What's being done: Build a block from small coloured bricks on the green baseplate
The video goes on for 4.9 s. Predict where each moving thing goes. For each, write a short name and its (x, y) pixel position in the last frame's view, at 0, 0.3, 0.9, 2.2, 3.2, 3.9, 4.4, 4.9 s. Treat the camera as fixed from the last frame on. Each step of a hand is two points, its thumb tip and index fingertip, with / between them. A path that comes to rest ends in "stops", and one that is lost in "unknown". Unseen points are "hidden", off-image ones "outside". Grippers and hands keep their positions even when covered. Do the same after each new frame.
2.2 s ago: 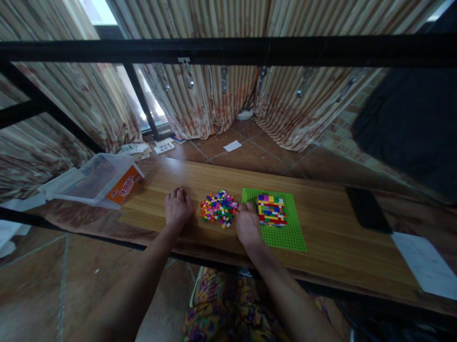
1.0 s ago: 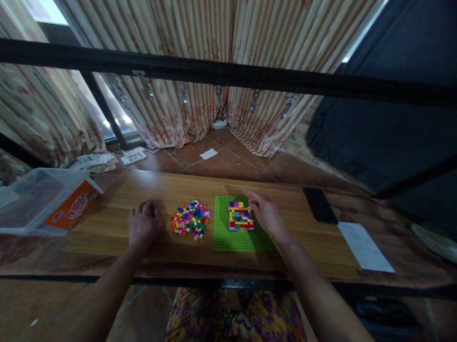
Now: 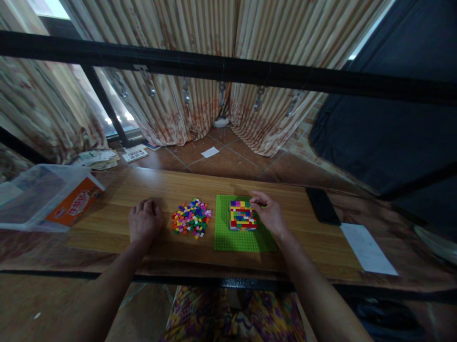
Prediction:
right hand: (251, 203)/(249, 193) (250, 204)/(250, 194) (251, 202)/(251, 195) (250, 201)/(249, 195) (249, 203)/(245, 203) (240, 224)/(243, 198) (239, 230)/(242, 197) (216, 225)/(206, 225)

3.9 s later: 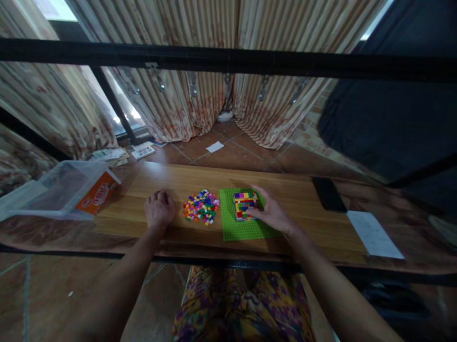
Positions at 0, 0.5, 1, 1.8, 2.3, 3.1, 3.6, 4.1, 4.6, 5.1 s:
right hand: (247, 210)/(249, 187) (246, 217)/(248, 186) (224, 212)/(214, 212) (216, 211)/(212, 213) (215, 212)/(213, 213) (236, 200)/(232, 202) (264, 191)/(260, 194) (263, 191)/(259, 195) (261, 192)/(258, 195) (265, 193)/(261, 194)

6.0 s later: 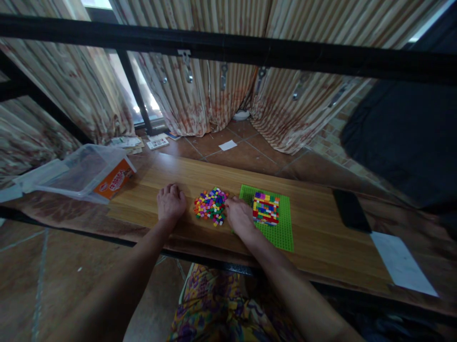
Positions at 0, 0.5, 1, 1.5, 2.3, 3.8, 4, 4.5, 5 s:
small red brick: hidden (243, 204) (277, 199) (277, 200) (277, 198) (277, 198) hidden hidden hidden
right hand: (229, 207)/(224, 208) (247, 207)/(240, 207) (282, 201)/(276, 200) (278, 201)/(276, 202) (284, 198)/(282, 200) (280, 194)/(273, 196) (292, 187)/(283, 190) (267, 172)/(261, 172) (230, 198)/(224, 196)

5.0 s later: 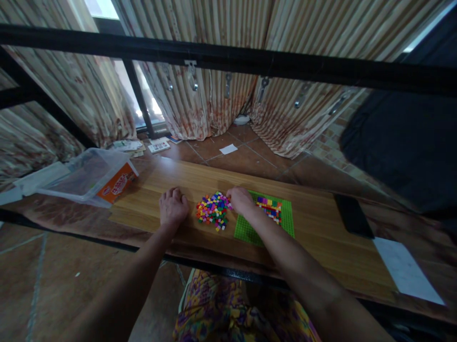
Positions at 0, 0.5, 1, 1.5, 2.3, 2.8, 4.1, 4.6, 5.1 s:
small orange brick: (229, 197) (237, 194) (288, 211) (282, 206) (279, 204) (279, 204) (279, 202) hidden hidden
right hand: (232, 202)/(226, 200) (239, 196)/(237, 198) (289, 212)/(287, 215) (282, 207)/(282, 212) (278, 203)/(280, 213) (275, 202)/(280, 211) (279, 201)/(276, 201) (293, 200)/(286, 202) (225, 231)/(221, 232)

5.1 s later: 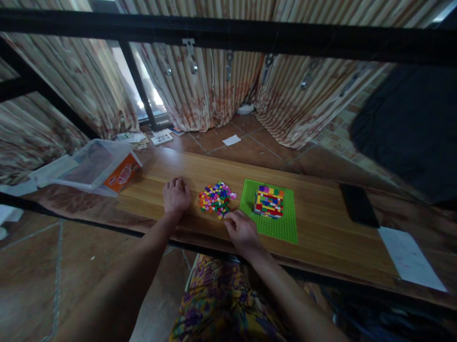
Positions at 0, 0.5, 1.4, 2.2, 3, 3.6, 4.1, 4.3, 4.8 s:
small yellow brick: (223, 220) (223, 215) (268, 195) (270, 195) (263, 194) (279, 194) (274, 194) stops
right hand: (227, 219)/(222, 220) (225, 214)/(221, 217) (272, 198)/(264, 198) (273, 193)/(265, 190) (266, 194)/(262, 198) (282, 194)/(276, 194) (277, 193)/(268, 193) (274, 193)/(265, 192) (275, 194)/(268, 196)

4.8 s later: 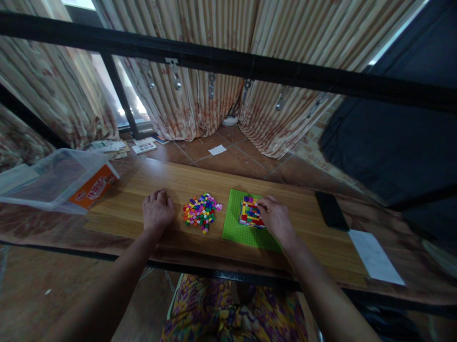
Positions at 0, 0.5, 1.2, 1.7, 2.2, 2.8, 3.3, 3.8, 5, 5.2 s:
right hand: (260, 205)/(253, 207) (262, 206)/(253, 208) (262, 208)/(252, 211) (252, 218)/(244, 216) (204, 235)/(201, 234) (200, 226)/(196, 227) (200, 224)/(197, 226) (202, 223)/(200, 227) (206, 219)/(200, 220) (202, 222)/(197, 225)

